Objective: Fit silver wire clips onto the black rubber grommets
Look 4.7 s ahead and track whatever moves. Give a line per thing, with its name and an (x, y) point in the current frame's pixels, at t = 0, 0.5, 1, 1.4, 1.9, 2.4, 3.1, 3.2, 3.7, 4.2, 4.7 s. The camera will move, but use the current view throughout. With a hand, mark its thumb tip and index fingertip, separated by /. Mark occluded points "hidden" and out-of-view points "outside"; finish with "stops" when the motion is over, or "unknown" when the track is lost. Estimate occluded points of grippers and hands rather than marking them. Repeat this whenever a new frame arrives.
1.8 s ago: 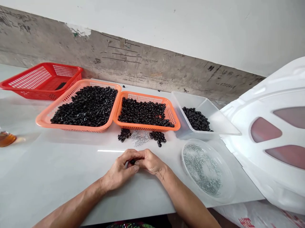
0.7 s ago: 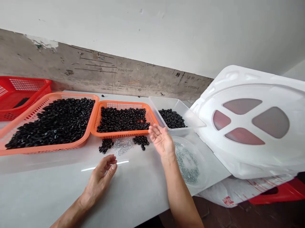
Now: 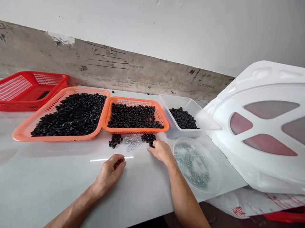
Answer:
black rubber grommet: (152, 145) (127, 160) (125, 166) (126, 170) (122, 164) (121, 162) stops
small black insert: hidden hidden hidden hidden (118, 145) (135, 150) (130, 150) stops
left hand: (124, 162)/(125, 160) (126, 160)/(128, 161) (128, 168)/(128, 166) (127, 174)/(130, 170) (124, 167)/(125, 164) (125, 162)/(124, 160) (125, 163)/(125, 161) (125, 163)/(125, 161) (125, 163)/(125, 161) (125, 163)/(126, 161) (124, 162)/(126, 159)
right hand: (150, 148)/(153, 149) (128, 162)/(128, 164) (128, 149)/(124, 151) (117, 145)/(115, 148) (125, 145)/(119, 146) (141, 149)/(138, 152) (140, 146)/(140, 149) (140, 146)/(139, 147) (138, 147)/(137, 150) (141, 148)/(140, 150) (139, 149)/(138, 152)

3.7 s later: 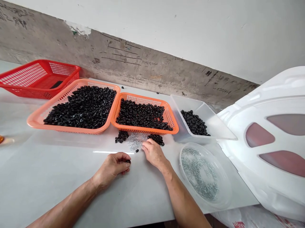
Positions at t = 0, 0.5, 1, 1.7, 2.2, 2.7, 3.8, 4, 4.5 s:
silver wire clip: hidden hidden (143, 149) (132, 158) (131, 157) (133, 158) hidden hidden hidden
left hand: (132, 163)/(131, 161) (132, 163)/(132, 161) (131, 162)/(132, 159) (132, 160)/(134, 158) (131, 159)/(132, 161) (132, 159)/(132, 162) (130, 157)/(131, 159) (130, 157)/(131, 160) (131, 160)/(131, 154)
right hand: (144, 147)/(143, 150) (148, 149)/(146, 151) (145, 150)/(144, 153) (134, 159)/(134, 158) (134, 152)/(134, 161) (135, 160)/(136, 163) (145, 149)/(145, 152) (140, 154)/(138, 154) (137, 156)/(134, 158)

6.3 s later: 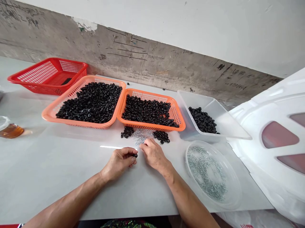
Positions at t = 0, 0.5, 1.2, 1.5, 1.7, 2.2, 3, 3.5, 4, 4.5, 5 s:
small black insert: hidden hidden (140, 151) (138, 153) (137, 153) (137, 155) (137, 155) (140, 152) (138, 154) (137, 159) (137, 157)
left hand: (137, 158)/(138, 154) (136, 157)/(137, 152) (135, 157)/(136, 153) (135, 157)/(136, 152) (134, 157)/(134, 153) (132, 157)/(137, 157) (132, 160)/(137, 159) (135, 155)/(136, 154) (133, 158)/(135, 155) (131, 161)/(136, 162) (131, 160)/(135, 163)
right hand: (146, 148)/(142, 152) (146, 152)/(142, 152) (144, 151)/(136, 151) (141, 153)/(137, 153) (140, 154)/(135, 155) (142, 155)/(136, 159) (138, 156)/(136, 157) (142, 152)/(139, 153) (143, 155)/(139, 159) (142, 158)/(139, 162) (138, 159)/(138, 158)

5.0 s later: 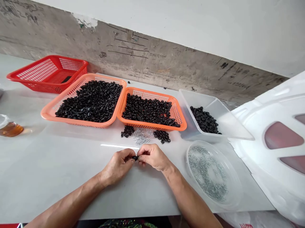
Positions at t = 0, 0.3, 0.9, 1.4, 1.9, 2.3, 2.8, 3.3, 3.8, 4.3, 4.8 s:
black rubber grommet: (135, 158) (135, 156) (135, 154) (134, 159) (134, 159) (135, 158) (136, 160) (138, 156) (140, 152) (158, 144) hidden
left hand: (131, 160)/(135, 163) (134, 158)/(136, 158) (134, 158)/(135, 154) (131, 161)/(136, 161) (131, 162)/(136, 163) (133, 159)/(138, 161) (136, 160)/(139, 159) (139, 158)/(144, 149) (130, 146)/(135, 142) (129, 147)/(133, 149) (129, 147)/(133, 151)
right hand: (138, 159)/(139, 158) (141, 156)/(140, 156) (144, 154)/(141, 158) (141, 157)/(139, 161) (138, 159)/(138, 160) (138, 161)/(137, 156) (140, 162)/(132, 157) (132, 168)/(129, 163) (145, 154)/(136, 148) (162, 142)/(155, 140) (193, 128)/(191, 123)

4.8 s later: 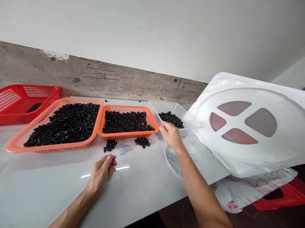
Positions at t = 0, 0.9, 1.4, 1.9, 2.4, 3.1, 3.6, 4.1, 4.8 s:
black rubber grommet: hidden (149, 145) (149, 145) hidden hidden (116, 162) (116, 162) (119, 163) (115, 161)
left hand: (112, 156)/(116, 159) (115, 157)/(117, 164) (118, 161)/(119, 160) (122, 163)/(125, 163) (120, 161)/(120, 162) (120, 162)/(119, 160) (118, 162)/(120, 160) (119, 164)/(121, 162) (117, 162)/(116, 159)
right hand: (159, 127)/(158, 123) (149, 145)/(147, 143) (149, 145)/(148, 143) (123, 168)/(118, 169) (150, 148)/(143, 149) (139, 147)/(135, 150) (120, 161)/(118, 163) (121, 162)/(121, 163) (148, 151)/(145, 150)

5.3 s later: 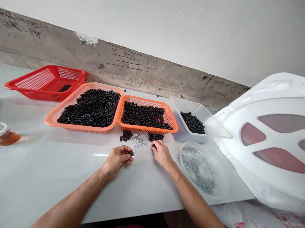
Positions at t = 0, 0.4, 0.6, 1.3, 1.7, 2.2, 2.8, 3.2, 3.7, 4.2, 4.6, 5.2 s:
black rubber grommet: (132, 153) (136, 166) (137, 172) (136, 168) (134, 156) (134, 155) (133, 154) (133, 155) (134, 159) (134, 160) (136, 161) (135, 164)
small black insert: hidden hidden hidden (123, 139) (139, 150) (137, 153) (136, 154) (136, 154) (136, 158) (137, 159) hidden hidden
left hand: (133, 156)/(132, 152) (137, 169)/(139, 165) (137, 173)/(140, 170) (137, 168)/(139, 166) (135, 158)/(136, 155) (135, 156)/(135, 152) (132, 156)/(134, 153) (132, 158)/(134, 155) (132, 162)/(136, 162) (133, 162)/(138, 163) (135, 163)/(141, 162) (140, 165)/(148, 159)
right hand: (153, 147)/(150, 145) (140, 143)/(136, 142) (128, 141)/(125, 141) (128, 140)/(123, 140) (140, 149)/(137, 147) (139, 152)/(136, 151) (139, 154)/(133, 154) (139, 155)/(135, 157) (139, 158)/(138, 161) (136, 161)/(137, 160) (139, 163)/(131, 161) (135, 167)/(132, 166)

